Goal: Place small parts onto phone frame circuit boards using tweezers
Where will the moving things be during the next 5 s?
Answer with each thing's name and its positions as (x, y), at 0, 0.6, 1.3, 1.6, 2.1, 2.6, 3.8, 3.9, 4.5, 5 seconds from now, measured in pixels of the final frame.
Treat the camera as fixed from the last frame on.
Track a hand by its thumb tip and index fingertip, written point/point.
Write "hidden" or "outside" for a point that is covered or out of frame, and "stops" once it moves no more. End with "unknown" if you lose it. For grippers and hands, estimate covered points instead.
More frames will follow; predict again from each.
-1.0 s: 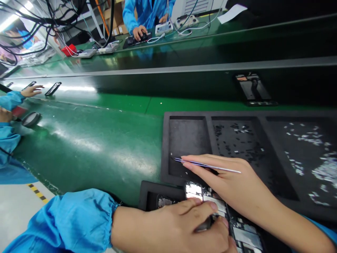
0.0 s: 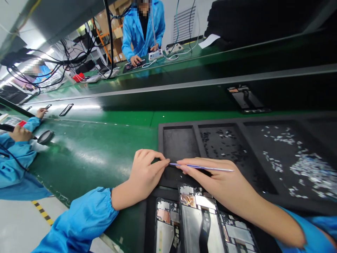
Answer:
blue-purple tweezers: (201, 167) (207, 165) (206, 159) (221, 159) (228, 179) (240, 178) (254, 185) (250, 186) hidden hidden
phone frame with black flex cable: (202, 225) (202, 225) (202, 225) (202, 225) (202, 229) (203, 227) (206, 229) (208, 231) (185, 194) (189, 176)
left hand: (165, 162)/(171, 161) (170, 164)/(173, 161) (171, 164)/(174, 162) (173, 170)/(175, 167) (183, 197)/(181, 184) (181, 193)/(183, 183) (181, 193)/(184, 186) (181, 194)/(185, 187) (187, 205)/(173, 176) (180, 184)/(162, 146)
right hand: (184, 165)/(178, 169) (188, 162)/(184, 169) (187, 158)/(187, 170) (196, 159)/(198, 164) (201, 174)/(210, 181) (209, 171)/(218, 179) (223, 181)/(235, 190) (221, 180)/(231, 188) unknown

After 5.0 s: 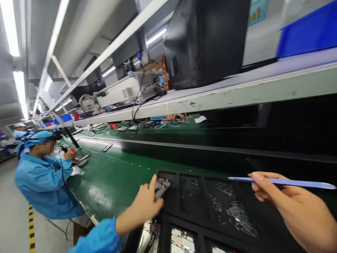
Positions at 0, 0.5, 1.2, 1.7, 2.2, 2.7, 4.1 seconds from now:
blue-purple tweezers: (282, 182) (281, 221) outside (261, 231) outside outside (242, 244)
phone frame with black flex cable: (161, 188) (168, 150) (178, 157) stops
left hand: (161, 200)/(155, 177) (171, 155)/(168, 151) (189, 192)/(189, 177) (192, 239)/(198, 217) (196, 240)/(197, 225) (196, 243)/(198, 225) (191, 224)/(197, 226)
right hand: (241, 172)/(248, 183) (257, 208)/(255, 212) (264, 244)/(260, 243) (246, 224)/(241, 221) (243, 246)/(238, 242) outside/(237, 244) (222, 234)/(230, 251)

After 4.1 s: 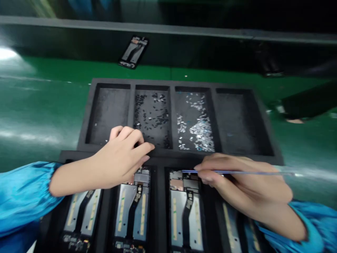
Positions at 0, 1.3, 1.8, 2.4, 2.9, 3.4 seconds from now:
blue-purple tweezers: (234, 172) (208, 171) (245, 141) (232, 137) (207, 118) outside
left hand: (145, 155)/(150, 150) (137, 144)/(153, 152) (139, 154)/(149, 154) (135, 151)/(150, 154) stops
right hand: (204, 170)/(200, 174) (183, 171)/(183, 172) (215, 139)/(209, 136) (209, 139)/(206, 148) (194, 128)/(194, 132) (289, 151)/(282, 158)

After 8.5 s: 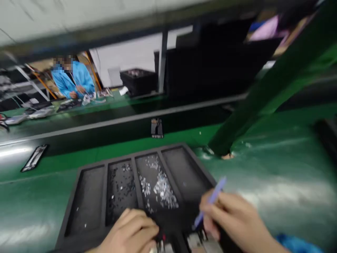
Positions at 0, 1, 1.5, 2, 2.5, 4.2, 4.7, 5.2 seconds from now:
blue-purple tweezers: (210, 202) (210, 221) (207, 226) (174, 179) (176, 185) (177, 224) (75, 246) hidden
right hand: (197, 201)/(203, 222) (192, 223)/(197, 230) (195, 229)/(196, 230) (167, 182)/(165, 186) (168, 190)/(162, 191) (171, 228)/(152, 218) outside unknown

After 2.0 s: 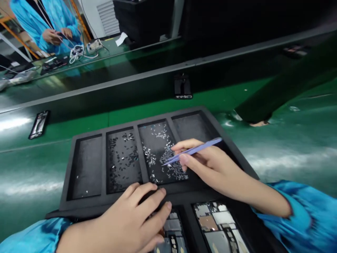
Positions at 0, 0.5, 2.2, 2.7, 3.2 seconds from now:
blue-purple tweezers: (192, 151) (192, 158) (192, 201) (67, 225) hidden
right hand: (181, 155)/(177, 159) (179, 163)/(172, 164) (180, 201)/(159, 191) (46, 233)/(68, 238) unknown

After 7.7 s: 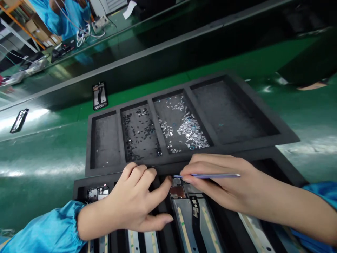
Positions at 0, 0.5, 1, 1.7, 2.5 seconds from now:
blue-purple tweezers: (206, 176) (251, 141) (184, 131) (159, 136) (160, 137)
right hand: (188, 177)/(186, 183) (214, 139)/(213, 156) (158, 139)/(157, 144) (148, 140)/(147, 146) (149, 143)/(146, 148)

